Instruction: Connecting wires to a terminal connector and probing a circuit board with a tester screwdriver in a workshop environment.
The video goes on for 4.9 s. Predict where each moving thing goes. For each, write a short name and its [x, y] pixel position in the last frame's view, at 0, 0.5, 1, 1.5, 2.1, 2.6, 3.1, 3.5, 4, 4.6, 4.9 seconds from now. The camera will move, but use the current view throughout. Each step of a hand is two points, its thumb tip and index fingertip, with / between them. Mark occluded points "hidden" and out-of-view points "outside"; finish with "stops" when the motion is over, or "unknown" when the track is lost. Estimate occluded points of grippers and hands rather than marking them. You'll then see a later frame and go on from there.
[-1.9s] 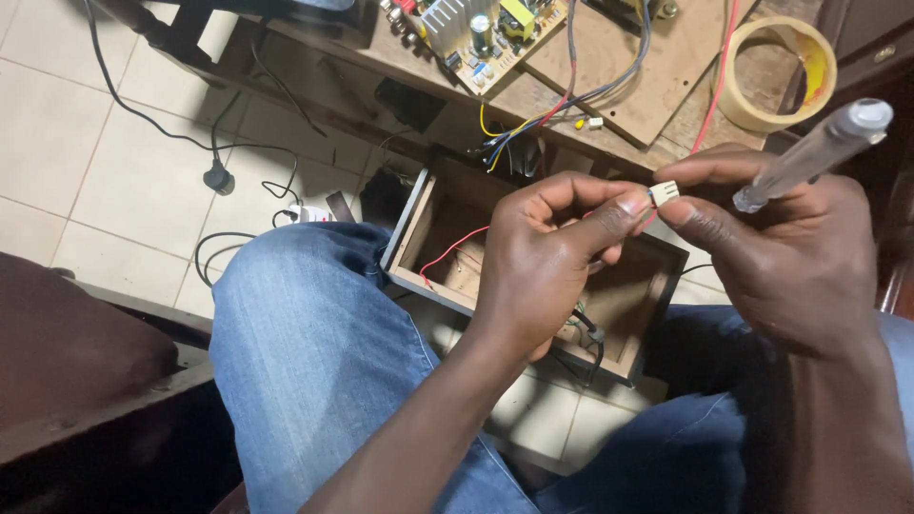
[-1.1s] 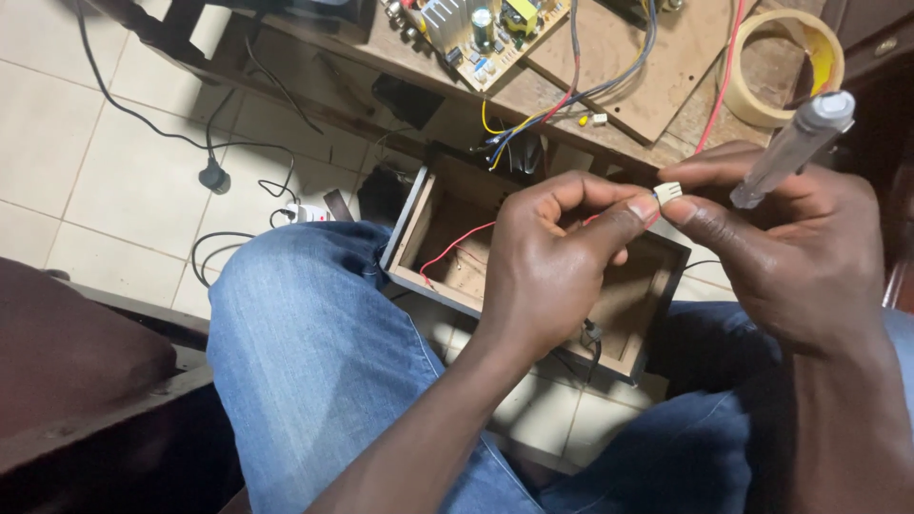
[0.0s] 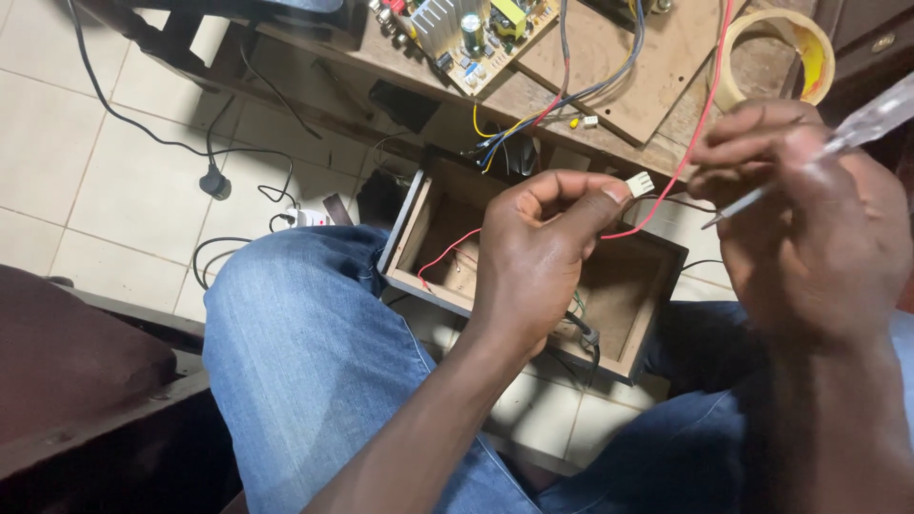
white plastic connector with wires: [640, 184] [635, 184] [641, 187] [644, 191] [647, 190] [649, 190] [645, 171] [637, 162] [638, 173] [638, 173] [619, 160]
clear-handled tester screwdriver: [835, 143] [812, 174] [809, 159] [804, 154] [806, 155] [810, 166] [845, 156] [757, 127] [751, 130] [761, 131] [699, 149]
left hand: [618, 191]/[624, 195] [616, 186]/[618, 194] [623, 189]/[629, 198] [626, 192]/[633, 201] [630, 191]/[631, 193] [631, 195]/[631, 191] [626, 185]/[624, 179] [615, 181]/[606, 166] [626, 194]/[626, 171] [643, 196]/[641, 155] [628, 182]/[624, 145]
right hand: [788, 134]/[726, 150] [684, 186]/[721, 174] [683, 176]/[708, 172] [672, 179]/[698, 178] [668, 168]/[698, 175] [677, 166]/[722, 170] [730, 164]/[749, 166] [657, 189]/[646, 155] [642, 193]/[644, 164] [652, 190]/[663, 179] [622, 215]/[625, 189]

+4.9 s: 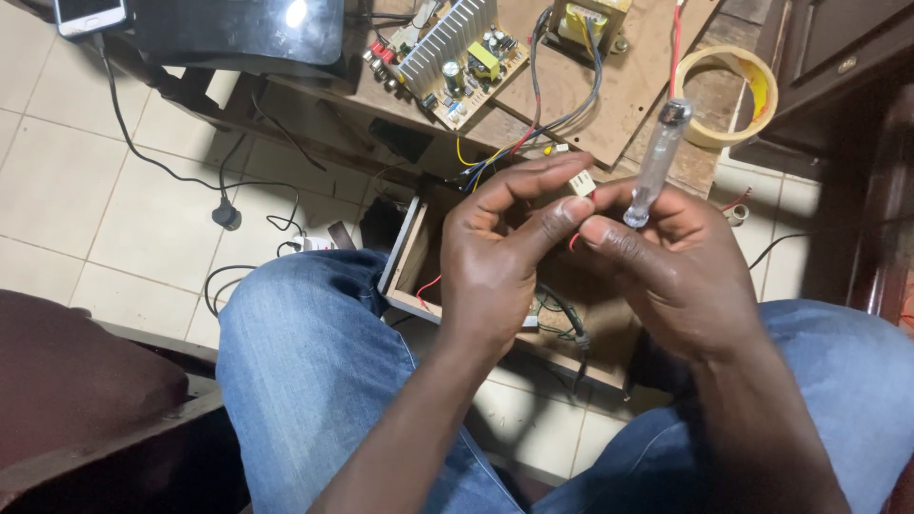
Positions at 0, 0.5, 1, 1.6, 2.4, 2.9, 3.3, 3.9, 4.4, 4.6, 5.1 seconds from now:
white plastic connector with wires: [581, 183] [594, 190] [592, 193] [589, 190] [581, 195] [579, 195] [585, 193] [594, 206] [576, 188] [587, 197] [590, 207]
clear-handled tester screwdriver: [653, 171] [687, 175] [685, 175] [665, 158] [664, 167] [662, 178] [667, 169] [672, 160] [775, 143] [786, 155] [752, 206]
left hand: [586, 201]/[581, 170] [595, 212]/[596, 162] [585, 207]/[587, 178] [578, 205]/[582, 177] [579, 208]/[584, 177] [570, 204]/[576, 176] [576, 206]/[580, 171] [594, 220]/[608, 195] [578, 202]/[586, 177] [595, 217]/[600, 183] [595, 226]/[599, 194]
right hand: [590, 231]/[593, 208] [607, 226]/[605, 222] [600, 218]/[603, 213] [603, 208]/[602, 210] [593, 210]/[600, 213] [581, 216]/[593, 209] [594, 214]/[596, 211] [600, 225]/[615, 220] [740, 151]/[669, 176] [774, 146]/[685, 172] [664, 222]/[673, 197]

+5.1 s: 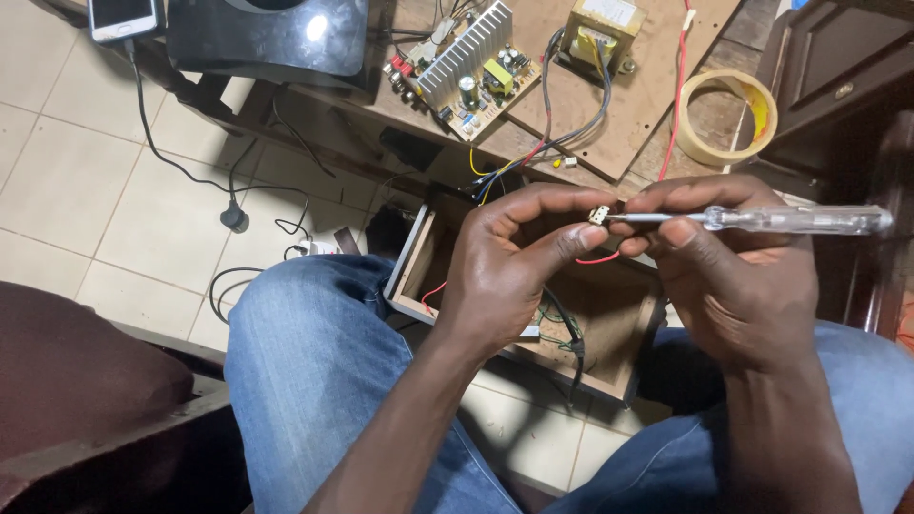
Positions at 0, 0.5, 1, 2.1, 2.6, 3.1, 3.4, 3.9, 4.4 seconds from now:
clear-handled tester screwdriver: [751, 218] [757, 222] [769, 197] [762, 234] [743, 241] [715, 259] [743, 241] stops
left hand: [603, 234]/[607, 204] [605, 238]/[602, 214] [602, 236]/[608, 209] [591, 219]/[596, 193] [584, 222]/[593, 197] [569, 223]/[586, 204] [582, 218]/[594, 200] stops
right hand: [668, 231]/[677, 208] [681, 231]/[693, 212] [709, 212]/[703, 212] [630, 210]/[683, 207] [614, 218]/[660, 213] [599, 219]/[640, 221] [623, 203]/[663, 211] [629, 211]/[672, 216] [620, 210]/[663, 219]

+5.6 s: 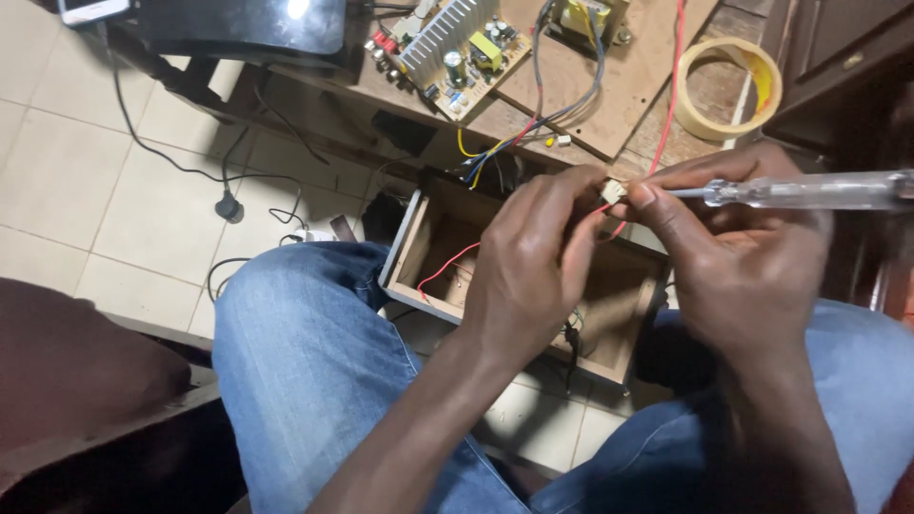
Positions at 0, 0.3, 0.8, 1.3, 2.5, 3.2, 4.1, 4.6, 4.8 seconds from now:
white plastic connector with wires: [613, 190] [623, 194] [618, 200] [614, 207] [604, 142] stops
clear-handled tester screwdriver: [771, 191] [783, 183] [770, 188] [760, 186] [705, 104] [714, 101] [721, 95] [712, 107] [708, 107]
left hand: [593, 215]/[601, 176] [606, 212]/[613, 211] [593, 207]/[611, 196] [592, 214]/[604, 201] [599, 158]/[600, 153] [601, 158]/[607, 142] [601, 153]/[606, 156] [600, 156]/[607, 141] [598, 155]/[608, 139]
right hand: [631, 182]/[679, 188] [646, 181]/[698, 186] [634, 191]/[680, 194] [633, 196]/[678, 199] [629, 131]/[637, 129] [630, 128]/[642, 129] [622, 130]/[642, 134] [629, 129]/[643, 132] [630, 130]/[641, 133]

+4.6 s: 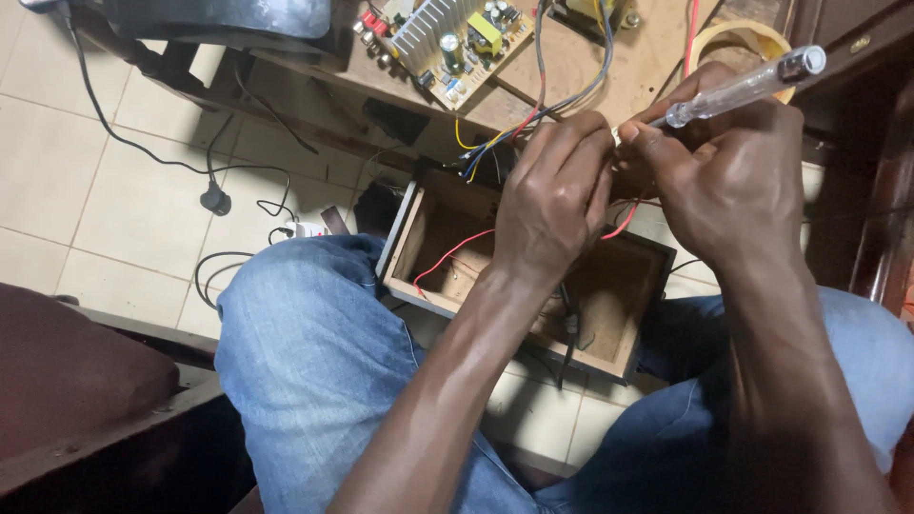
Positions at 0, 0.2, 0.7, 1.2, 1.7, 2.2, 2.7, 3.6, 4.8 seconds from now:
white plastic connector with wires: [615, 134] [616, 135] [616, 136] [616, 135] [619, 134] [618, 135] [617, 137] [602, 144] [557, 143]
clear-handled tester screwdriver: [725, 99] [721, 99] [718, 94] [738, 88] [733, 91] [730, 94] [721, 91] [686, 87] [662, 99]
left hand: [606, 152]/[612, 135] [603, 150]/[614, 133] [604, 151]/[614, 130] [597, 147]/[604, 152] [606, 148]/[611, 151] [607, 149]/[613, 150] [606, 147]/[612, 131] [593, 176]/[593, 157] [558, 159]/[544, 142]
right hand: [636, 122]/[651, 125] [637, 122]/[648, 126] [635, 121]/[644, 126] [633, 118]/[647, 129] [637, 121]/[652, 125] [635, 121]/[657, 130] [635, 119]/[652, 124] [613, 151]/[604, 132] [571, 174]/[597, 161]

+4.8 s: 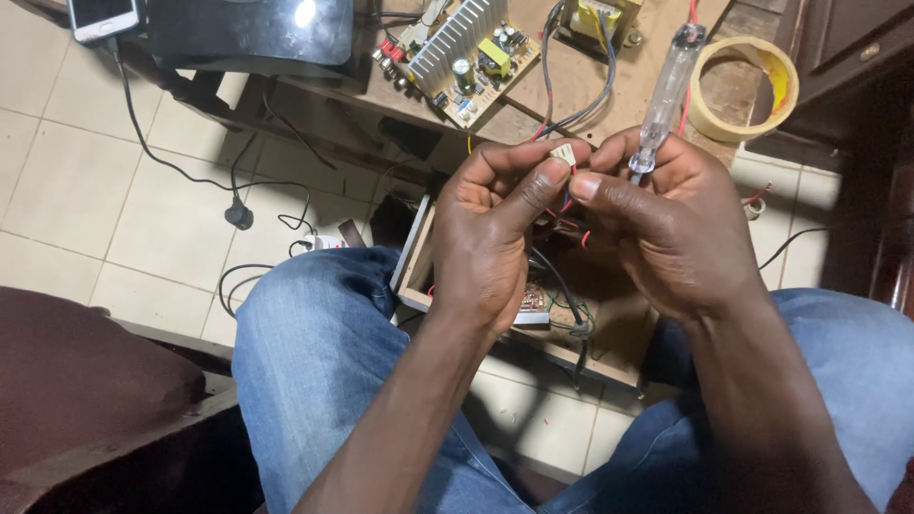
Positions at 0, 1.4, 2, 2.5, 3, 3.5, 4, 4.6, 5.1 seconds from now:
white plastic connector with wires: [563, 154] [577, 164] [578, 163] [584, 157] [569, 152] [586, 153] [600, 144] stops
clear-handled tester screwdriver: [661, 111] [685, 105] [679, 107] [692, 106] [745, 122] [742, 151] [721, 112] [708, 108] [700, 111]
left hand: [563, 169]/[550, 154] [567, 175]/[574, 157] [570, 173]/[573, 155] [590, 184]/[583, 144] [565, 168]/[563, 143] [581, 164]/[584, 144] [592, 152]/[596, 136] stops
right hand: [576, 183]/[601, 170] [595, 188]/[621, 160] [593, 186]/[620, 162] [598, 184]/[631, 163] [761, 105]/[669, 132] [641, 142]/[680, 140] [627, 120]/[656, 127] [621, 121]/[640, 127] [621, 121]/[641, 120]

